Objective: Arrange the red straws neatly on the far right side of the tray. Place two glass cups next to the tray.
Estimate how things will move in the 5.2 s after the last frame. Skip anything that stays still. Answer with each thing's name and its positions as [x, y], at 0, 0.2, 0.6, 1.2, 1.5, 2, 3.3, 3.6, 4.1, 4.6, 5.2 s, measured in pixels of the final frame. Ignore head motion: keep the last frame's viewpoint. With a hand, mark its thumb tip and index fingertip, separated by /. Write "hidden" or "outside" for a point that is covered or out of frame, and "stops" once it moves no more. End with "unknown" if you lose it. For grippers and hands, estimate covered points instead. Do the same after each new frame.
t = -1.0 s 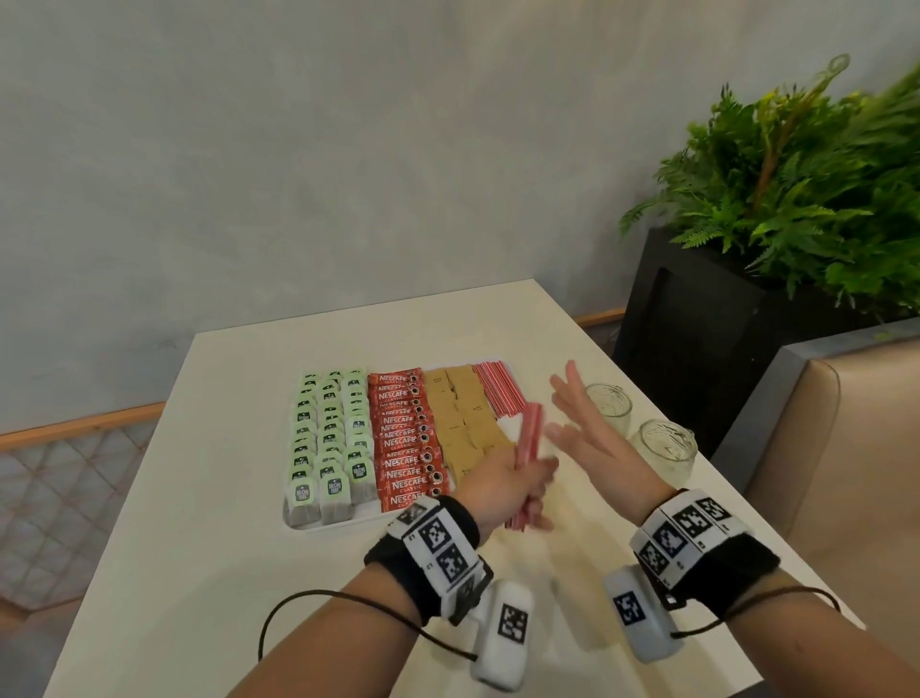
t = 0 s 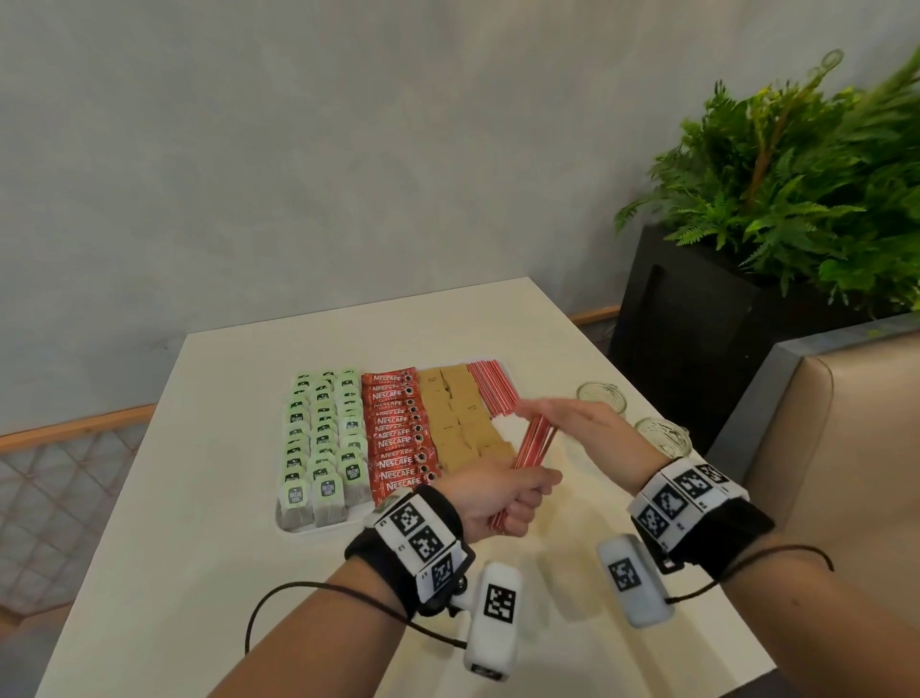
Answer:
bunch of red straws: [526, 463] [519, 457] [520, 426] [524, 431] [526, 439] [526, 439] [483, 404] stops
white tray of tea bags and sachets: [398, 439] [398, 439] [398, 439] [398, 439] [398, 439] [398, 439] [398, 439] [398, 439] [407, 435] [384, 422] [374, 414]
left hand: [560, 476]/[540, 487] [555, 472]/[538, 480] [545, 448]/[543, 453] [534, 452]/[495, 388] [542, 460]/[497, 400] [533, 459]/[503, 406] [540, 468]/[506, 396] [538, 468]/[505, 398] [403, 489]/[320, 408] [352, 504]/[273, 417] [458, 465]/[410, 398]
right hand: [544, 401]/[519, 396] [553, 390]/[533, 404] [500, 412]/[513, 429] [501, 408]/[516, 419] [507, 421]/[520, 419] [526, 447]/[514, 411] [534, 458]/[526, 417] [525, 455]/[523, 409] [483, 492]/[524, 379] [456, 473]/[488, 360] [559, 459]/[574, 354]

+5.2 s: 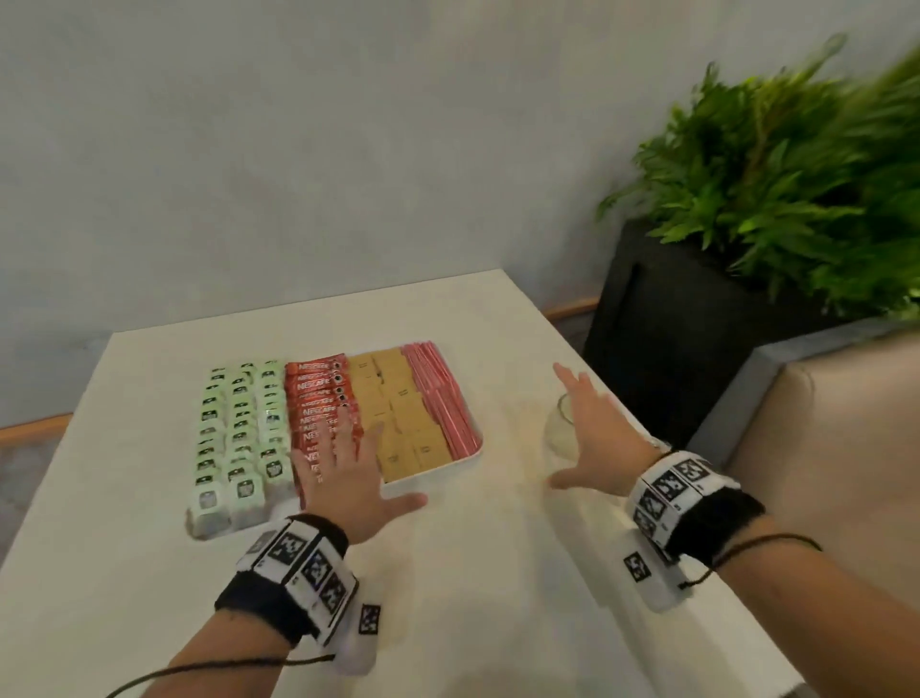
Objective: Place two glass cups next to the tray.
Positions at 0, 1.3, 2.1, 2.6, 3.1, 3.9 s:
glass cup: [566, 427] [566, 414] [479, 345] [483, 334] stops
glass cup: hidden [454, 389] [417, 360] [497, 367] [524, 390] [510, 388]
left hand: [425, 494]/[370, 414] [499, 404]/[448, 369] [455, 365]/[404, 349] [519, 357]/[479, 342] [535, 417]/[515, 362] [530, 403]/[484, 352]
right hand: [538, 484]/[554, 365] [570, 435]/[567, 372] [471, 353]/[496, 308] [516, 353]/[523, 338] [531, 351]/[516, 352] [511, 359]/[508, 348]

